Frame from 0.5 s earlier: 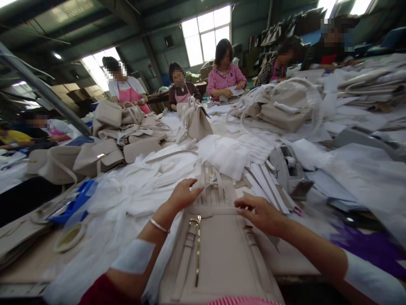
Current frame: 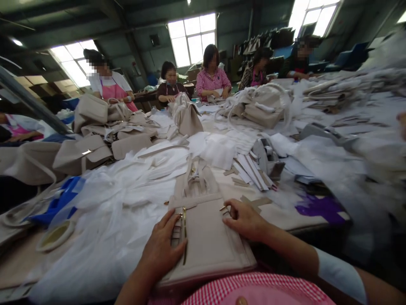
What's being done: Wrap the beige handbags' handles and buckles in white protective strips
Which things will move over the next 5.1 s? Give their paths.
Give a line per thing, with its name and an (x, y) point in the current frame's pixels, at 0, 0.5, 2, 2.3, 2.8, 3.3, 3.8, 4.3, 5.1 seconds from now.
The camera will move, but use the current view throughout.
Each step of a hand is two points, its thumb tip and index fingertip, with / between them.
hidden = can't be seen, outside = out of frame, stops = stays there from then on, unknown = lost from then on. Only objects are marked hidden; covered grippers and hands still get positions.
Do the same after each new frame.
beige handbag with gold buckles: (204, 237) (195, 244) (192, 223) (189, 216) (185, 215) (185, 217) (187, 246) (190, 247) (190, 241)
white protective strip: hidden hidden hidden hidden (217, 160) (216, 176) (215, 200) (223, 222) (231, 221)
left hand: (181, 239)/(180, 215) (205, 219)/(204, 206) (225, 202)/(227, 211) (222, 199)/(226, 212) (212, 200)/(218, 204) (212, 203)/(216, 212) (218, 207)/(224, 203) (218, 204)/(193, 183) (225, 210)/(235, 209)
right hand: (227, 220)/(224, 208) (213, 210)/(219, 202) (219, 190)/(224, 199) (220, 169)/(222, 156) (226, 169)/(222, 170) (230, 217)/(223, 197) (217, 206)/(213, 207) (221, 215)/(214, 208) (224, 205)/(224, 210)

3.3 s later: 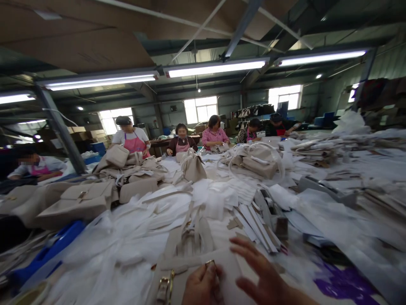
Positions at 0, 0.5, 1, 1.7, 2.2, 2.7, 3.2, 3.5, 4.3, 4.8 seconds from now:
beige handbag with gold buckles: (187, 280) outside outside outside outside outside outside (194, 300) (194, 295) outside
white protective strip: (220, 228) (219, 258) (229, 290) (237, 290) (232, 283) (232, 282) (237, 278) (238, 279) (235, 278) (245, 279)
left hand: (216, 262)/(221, 277) (222, 268)/(228, 262) (222, 263)/(198, 236) (229, 271)/(241, 272) (233, 269)/(241, 296) (231, 276)/(237, 297) (237, 280)/outside (243, 281)/outside (240, 279)/(241, 302) (241, 293)/(244, 292)
right hand: (236, 284)/(228, 256) (221, 265)/(217, 267) (225, 278)/(218, 269) (228, 266)/(229, 274) (249, 289)/(231, 248) (232, 273)/(230, 269) (251, 241)/(251, 233) unknown

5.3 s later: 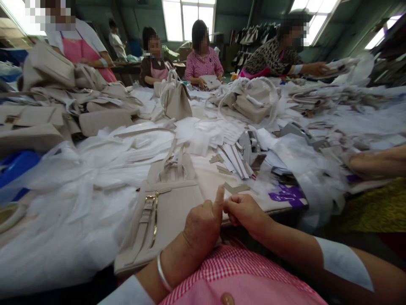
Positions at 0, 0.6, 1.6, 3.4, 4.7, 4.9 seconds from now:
beige handbag with gold buckles: (170, 219) (171, 219) (167, 209) (178, 212) (171, 220) (170, 219)
left hand: (214, 209)/(218, 191) (213, 199)/(214, 207) (207, 197)/(222, 208) (215, 215)/(211, 230) (212, 218)/(214, 217) (211, 215)/(211, 221)
right hand: (221, 201)/(226, 213) (218, 198)/(221, 194) (214, 194)/(213, 201) unknown

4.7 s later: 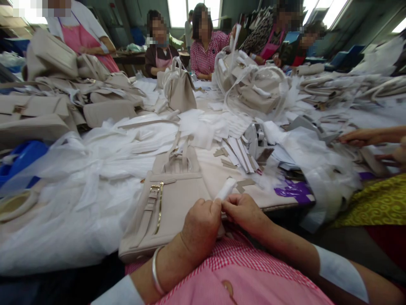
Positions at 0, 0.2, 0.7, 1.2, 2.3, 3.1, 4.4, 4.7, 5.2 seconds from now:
beige handbag with gold buckles: (174, 212) (174, 210) (176, 212) (177, 210) (181, 199) (196, 205) (197, 199) (193, 214) (195, 215)
white protective strip: (226, 190) (226, 190) (219, 194) (216, 200) (210, 190) (222, 183) stops
white protective strip: hidden hidden hidden hidden hidden hidden (202, 128) (168, 186) (173, 196)
left hand: (216, 211)/(218, 210) (215, 208)/(215, 214) (216, 206)/(220, 211) (214, 209)/(219, 218) (150, 211)/(153, 210) (166, 185)/(170, 187) (165, 183)/(174, 183) (168, 189)/(174, 186) (169, 190)/(142, 164)
right hand: (220, 203)/(228, 216) (220, 207)/(223, 218) (217, 206)/(222, 207) (218, 207)/(223, 216) (210, 187)/(211, 199) (230, 191)/(233, 165) (201, 141)/(201, 143) (189, 201)/(178, 203) (166, 183)/(170, 193)

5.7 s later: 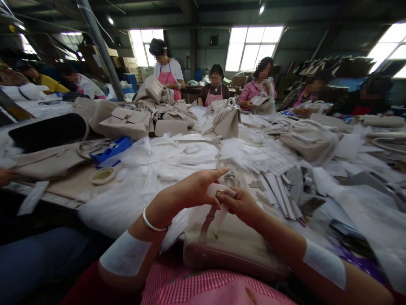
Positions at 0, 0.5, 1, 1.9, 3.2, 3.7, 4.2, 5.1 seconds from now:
beige handbag with gold buckles: (235, 237) (234, 239) (234, 238) (234, 237) (242, 225) (242, 223) (242, 229) (233, 237)
white protective strip: (221, 199) (220, 205) (217, 202) (220, 205) (229, 207) (229, 206) (225, 205) (230, 207)
left hand: (222, 207)/(230, 169) (219, 195)/(228, 201) (220, 195)/(221, 205) (222, 210)/(223, 214) (232, 210)/(226, 219) (231, 210)/(225, 218) (224, 208)/(222, 216) (222, 213)/(223, 208)
right hand: (218, 196)/(219, 204) (220, 195)/(224, 207) (231, 204)/(225, 185) (225, 205)/(223, 207) unknown

